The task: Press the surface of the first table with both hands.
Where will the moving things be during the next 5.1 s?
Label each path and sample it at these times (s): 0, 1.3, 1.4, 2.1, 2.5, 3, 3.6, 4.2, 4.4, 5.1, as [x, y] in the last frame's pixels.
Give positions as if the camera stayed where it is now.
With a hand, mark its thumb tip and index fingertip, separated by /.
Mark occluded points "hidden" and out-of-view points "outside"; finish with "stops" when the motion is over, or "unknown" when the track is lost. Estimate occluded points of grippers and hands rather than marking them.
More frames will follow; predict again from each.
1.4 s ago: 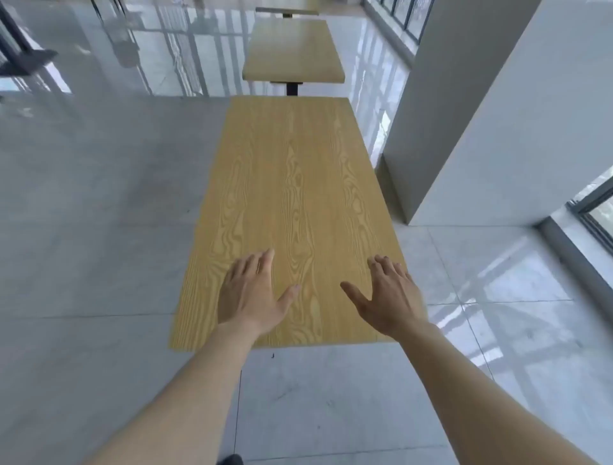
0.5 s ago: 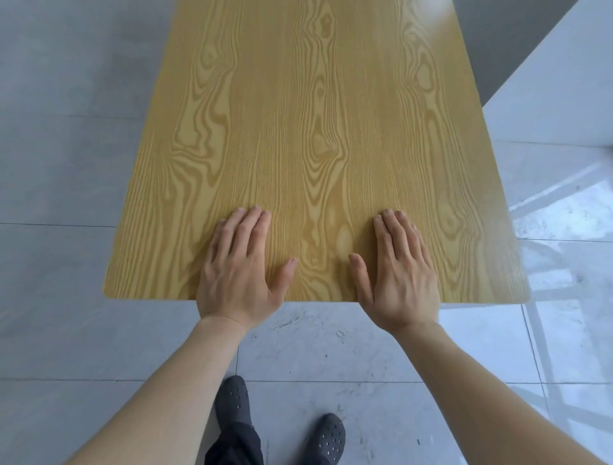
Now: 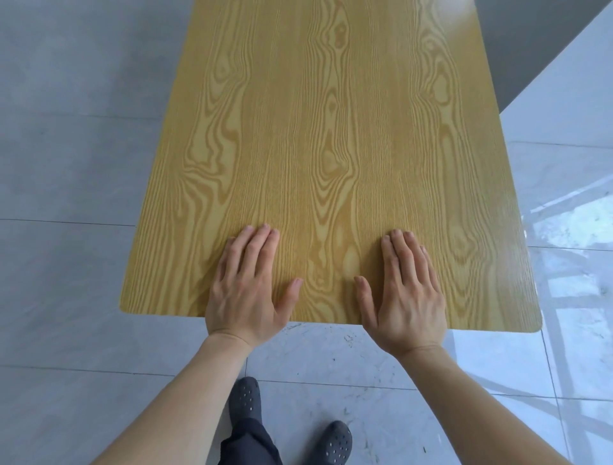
wood-grain rectangular table: [332, 120] [310, 129] [305, 129] [279, 107] [280, 104] [315, 123] [329, 117] [332, 122] [330, 133] [330, 68]
left hand: [294, 273]/[269, 231] [269, 264]/[249, 222] [263, 262]/[245, 220] [208, 233]/[192, 194] [233, 269]/[201, 202] [309, 317]/[265, 234] [343, 325]/[293, 242] [313, 317]/[290, 268] [314, 324]/[290, 276] [308, 250]/[288, 207]
right hand: [366, 273]/[396, 239] [338, 266]/[372, 234] [330, 264]/[366, 233] [263, 249]/[303, 220] [267, 251]/[307, 221] [342, 274]/[366, 237] [372, 281]/[393, 242] [354, 316]/[396, 260] [354, 325]/[395, 269] [350, 243]/[385, 198]

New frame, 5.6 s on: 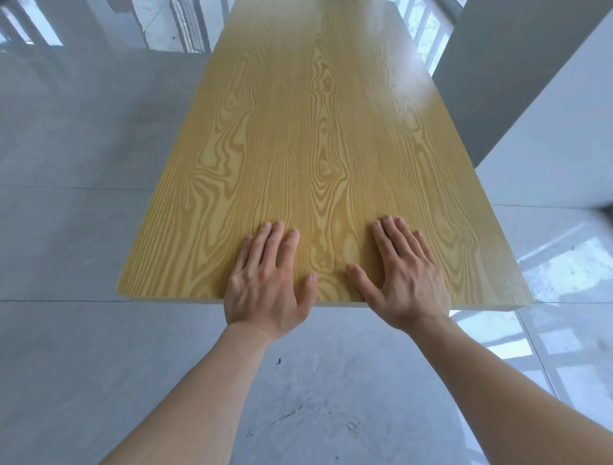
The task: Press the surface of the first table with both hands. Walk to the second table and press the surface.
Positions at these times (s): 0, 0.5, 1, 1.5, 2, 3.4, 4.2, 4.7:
wood-grain rectangular table: [321, 115] [320, 99] [323, 91] [327, 78] [327, 78] hidden hidden hidden
left hand: [309, 271]/[288, 232] [309, 212]/[290, 182] [314, 206]/[293, 177] [110, 67]/[104, 60] outside outside outside outside
right hand: [353, 263]/[381, 222] [347, 204]/[375, 175] [347, 202]/[376, 175] [198, 84]/[250, 72] outside outside outside outside

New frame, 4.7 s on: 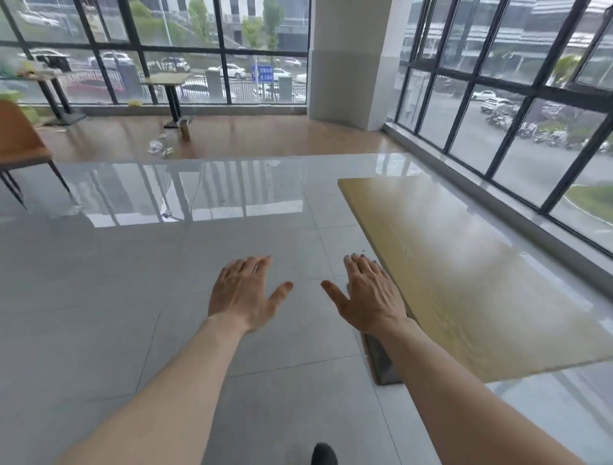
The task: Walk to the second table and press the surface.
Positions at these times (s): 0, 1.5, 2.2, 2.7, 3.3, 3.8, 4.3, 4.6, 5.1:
wood-grain rectangular table: [460, 264] [460, 264] [460, 264] [460, 264] [424, 280] [432, 290] [454, 318] [467, 337] [471, 342]
left hand: [289, 279]/[269, 253] [345, 118]/[345, 115] [413, 135]/[424, 140] [392, 164]/[404, 173] [386, 182]/[396, 187] [390, 186]/[400, 191] [399, 196]/[410, 202] [407, 203]/[419, 210] [407, 203]/[419, 210]
right hand: [326, 279]/[349, 251] [355, 122]/[367, 124] [414, 143]/[425, 151] [382, 165]/[379, 179] [372, 182]/[368, 189] [374, 187]/[371, 193] [383, 198]/[380, 205] [390, 206]/[386, 214] [391, 206]/[387, 214]

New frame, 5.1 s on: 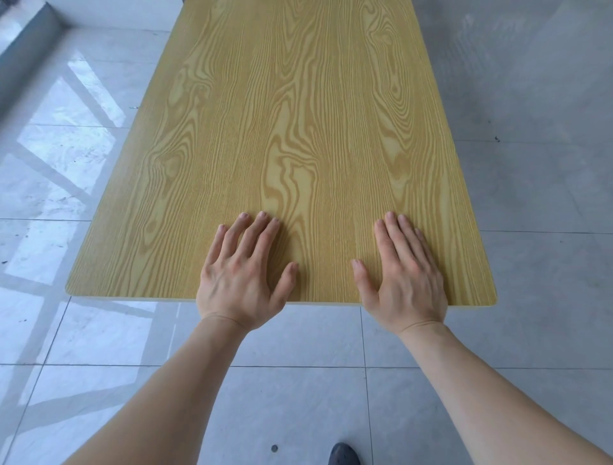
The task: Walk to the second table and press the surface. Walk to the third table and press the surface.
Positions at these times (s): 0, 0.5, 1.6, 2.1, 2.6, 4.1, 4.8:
wood-grain rectangular table: [292, 110] [268, 96] stops
left hand: [290, 261]/[270, 222] [304, 254]/[277, 218] outside outside outside outside outside
right hand: [360, 256]/[386, 221] [364, 253]/[389, 219] outside outside outside outside outside

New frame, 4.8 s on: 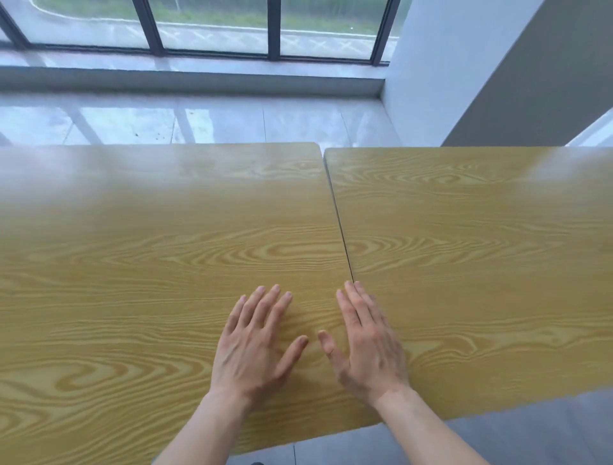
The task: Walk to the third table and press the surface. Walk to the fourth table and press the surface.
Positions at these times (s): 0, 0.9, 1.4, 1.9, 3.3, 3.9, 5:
wood-grain rectangular table: [158, 288] [158, 288] [208, 255] [208, 254] [165, 269] stops
left hand: [304, 335]/[287, 295] [266, 139]/[252, 128] [269, 149]/[253, 156] [273, 152]/[256, 157] [276, 155]/[261, 148] [295, 148]/[278, 137] [563, 285]/[493, 234]
right hand: [322, 327]/[342, 288] [274, 142]/[289, 131] [278, 151]/[291, 148] [282, 154]/[295, 149] [284, 156]/[296, 143] [314, 165]/[329, 148] [606, 284]/[602, 239]

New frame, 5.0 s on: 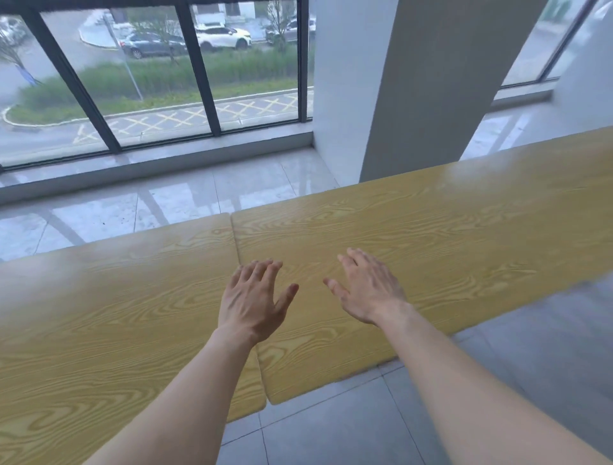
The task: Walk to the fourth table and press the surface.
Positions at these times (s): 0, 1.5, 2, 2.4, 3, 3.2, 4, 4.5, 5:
wood-grain rectangular table: [570, 201] [570, 201] [570, 201] [570, 201] [534, 203] [537, 201] [545, 199] [587, 197] [587, 197]
left hand: [296, 283]/[280, 260] outside outside/[608, 158] [567, 144]/[540, 147] [516, 151]/[499, 155] [516, 150]/[500, 155] [521, 153]/[504, 159] [544, 159]/[524, 157] [592, 188]/[565, 183]
right hand: [328, 276]/[343, 249] outside outside [573, 144]/[564, 141] [520, 150]/[515, 154] [520, 150]/[516, 153] [523, 152]/[520, 156] [550, 161]/[542, 156] [602, 189]/[586, 182]

